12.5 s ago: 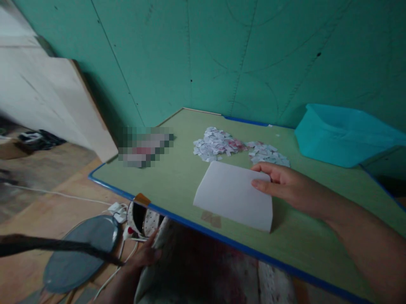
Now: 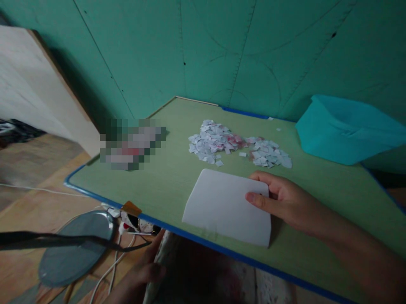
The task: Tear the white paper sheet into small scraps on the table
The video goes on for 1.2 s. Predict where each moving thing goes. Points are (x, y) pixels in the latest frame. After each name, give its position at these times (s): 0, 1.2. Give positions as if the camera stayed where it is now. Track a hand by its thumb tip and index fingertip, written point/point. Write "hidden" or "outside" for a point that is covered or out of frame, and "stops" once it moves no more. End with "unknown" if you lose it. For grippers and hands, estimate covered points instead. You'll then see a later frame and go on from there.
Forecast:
white paper sheet: (228, 206) (223, 215)
left hand: (161, 264)/(170, 223) (156, 271)/(173, 231)
right hand: (246, 196)/(244, 194) (248, 207)/(245, 202)

